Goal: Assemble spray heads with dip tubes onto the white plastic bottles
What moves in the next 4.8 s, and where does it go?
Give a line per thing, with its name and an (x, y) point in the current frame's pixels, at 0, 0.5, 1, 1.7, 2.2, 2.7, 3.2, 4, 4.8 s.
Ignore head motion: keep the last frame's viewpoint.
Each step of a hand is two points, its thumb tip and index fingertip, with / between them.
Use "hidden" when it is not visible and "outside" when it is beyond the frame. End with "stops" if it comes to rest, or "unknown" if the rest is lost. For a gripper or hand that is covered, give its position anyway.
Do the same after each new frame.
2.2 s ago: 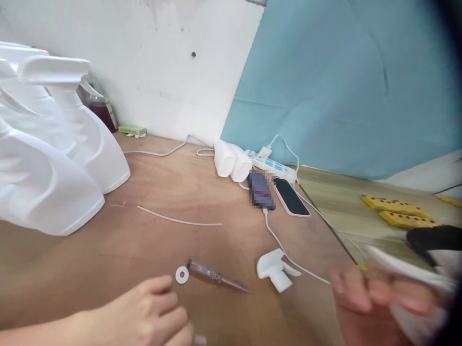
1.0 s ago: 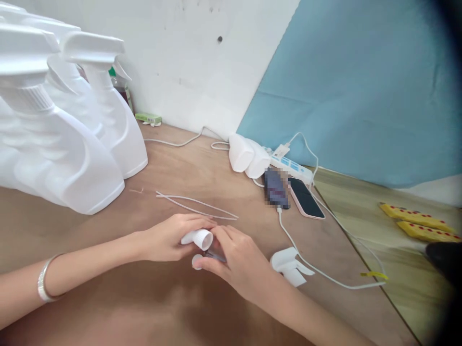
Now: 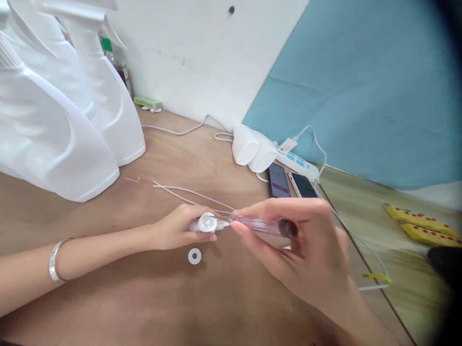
white trigger spray head: (209, 224) (207, 222) (208, 223) (210, 225) (211, 229) (206, 220) (212, 202) (206, 214) (270, 213)
white trigger spray head: (289, 264) (289, 264) (289, 264) (289, 264) (289, 264) (289, 264) (289, 264) (289, 264) (279, 233)
clear-handled screwdriver: (249, 224) (232, 227) (236, 222) (246, 200) (234, 202) (281, 247) (233, 268) (345, 300) (296, 248)
small white ring washer: (207, 223) (207, 221) (208, 222) (208, 225) (208, 229) hidden hidden (194, 254) (194, 254)
left hand: (217, 240)/(221, 227) (215, 234)/(215, 227) (214, 236)/(217, 226) (213, 237)/(219, 225) (214, 239)/(219, 229) (205, 225)/(218, 212) (206, 226)/(223, 227) (208, 224)/(214, 214) (273, 232)/(273, 212)
right hand: (241, 226)/(251, 222) (229, 228)/(232, 234) (227, 224)/(238, 233) (239, 193)/(259, 192) (232, 189)/(246, 191) (254, 192)/(261, 217) (232, 221)/(233, 249) (320, 284)/(312, 290) (283, 240)/(289, 246)

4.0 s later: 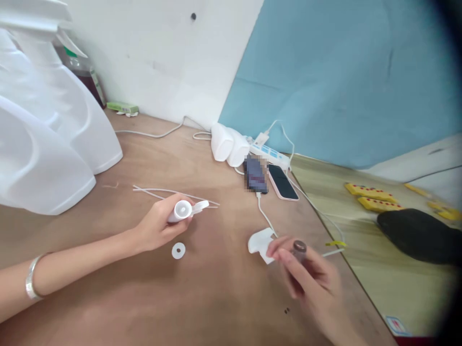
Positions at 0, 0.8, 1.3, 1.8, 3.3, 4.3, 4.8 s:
white trigger spray head: (185, 210) (239, 200) (235, 201) (222, 205) hidden (223, 204) (223, 204)
white trigger spray head: (261, 243) (255, 219) (249, 212) (246, 209) stops
clear-handled screwdriver: (295, 261) (259, 226) (259, 199) (240, 221) hidden (233, 244) (233, 244)
white plastic bottle: (42, 163) (42, 163) (42, 163) (42, 163) (93, 184) (186, 282) (183, 291)
white trigger spray head: hidden outside outside outside (199, 73) (302, 261) (369, 271)
left hand: (188, 218)/(193, 209) (248, 219)/(247, 201) (245, 230)/(246, 207) (228, 274)/(230, 221) (219, 345)/(244, 313) unknown
right hand: (280, 254)/(275, 260) (258, 225)/(264, 229) (263, 203)/(257, 216) (253, 238)/(245, 220) (88, 50)/(95, 63) (286, 251)/(277, 270) (374, 287)/(350, 299)

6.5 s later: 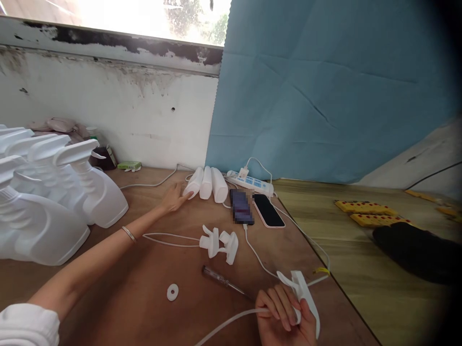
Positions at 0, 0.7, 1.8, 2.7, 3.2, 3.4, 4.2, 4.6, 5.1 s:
white trigger spray head: (210, 241) (210, 241) (210, 241) (210, 241) (210, 241) (210, 241) (229, 231) (226, 233) (223, 237)
white trigger spray head: (230, 246) (230, 246) (230, 246) (230, 246) (230, 246) (230, 246) (244, 246) (243, 246) (239, 245)
white trigger spray head: (303, 298) (300, 297) outside (288, 338) (254, 296) (210, 272) (219, 247) (209, 251) (199, 252)
thin white dip tube: (230, 321) (225, 324) (137, 316) (166, 234) (176, 237) (160, 241) stops
left hand: (188, 190)/(186, 186) (193, 191)/(191, 184) outside (185, 233)/(189, 236) (184, 241)/(190, 230) (171, 243)/(177, 237) (177, 246)/(185, 234) (181, 244)/(192, 235) (176, 250)/(187, 230)
right hand: (302, 297)/(298, 311) (299, 295)/(296, 310) outside (280, 333)/(269, 341) (230, 286)/(229, 283) (212, 270)/(200, 255) (211, 249)/(211, 241) (206, 254)/(206, 244) (210, 251)/(202, 250)

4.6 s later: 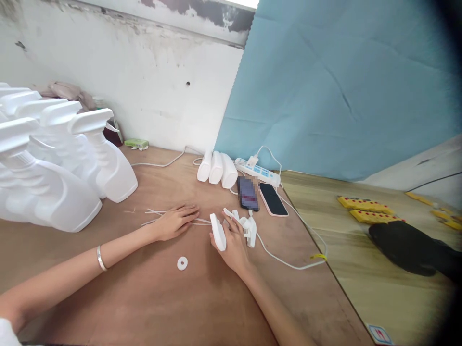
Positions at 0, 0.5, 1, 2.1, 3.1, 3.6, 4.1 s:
clear-handled screwdriver: (233, 259) (233, 259) (233, 259) (217, 262) (222, 253) (226, 245) (222, 237)
white trigger spray head: (217, 232) (209, 231) (190, 245) (187, 233) (191, 242) (194, 242) (195, 244)
small white ring washer: hidden hidden hidden (191, 233) (195, 242) stops
left hand: (191, 223)/(201, 216) (188, 228)/(200, 211) (187, 250)/(199, 234) (191, 237)/(193, 233) (189, 240)/(197, 237) stops
right hand: (215, 233)/(215, 225) (219, 231)/(211, 230) (206, 247)/(197, 235) (216, 268)/(226, 277) (222, 255)/(229, 253) (227, 244)/(236, 244) (228, 235)/(234, 234)

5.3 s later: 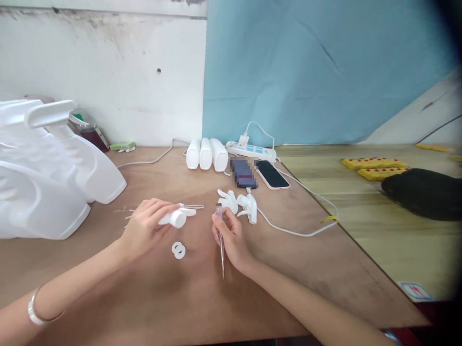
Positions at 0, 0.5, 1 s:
clear-handled screwdriver: (221, 240) (220, 252) (220, 253)
white trigger spray head: (178, 217) (218, 192) (227, 201)
left hand: (171, 219)/(181, 210) (214, 200)/(217, 194) (190, 202)/(190, 178)
right hand: (213, 213)/(216, 222) (209, 228)/(211, 235) (207, 229)/(203, 217)

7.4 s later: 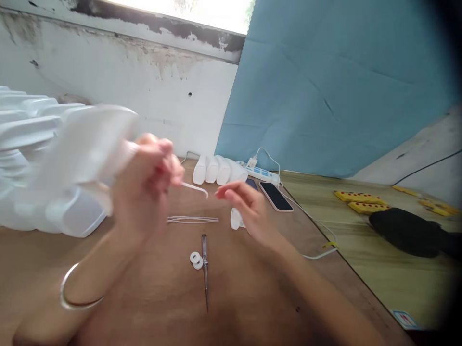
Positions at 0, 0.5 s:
white trigger spray head: (87, 149) (178, 190)
thin white dip tube: (191, 186) (229, 198)
left hand: (169, 145)/(156, 173) (223, 189)/(245, 186)
right hand: (226, 190)/(219, 191) (209, 215)/(204, 210)

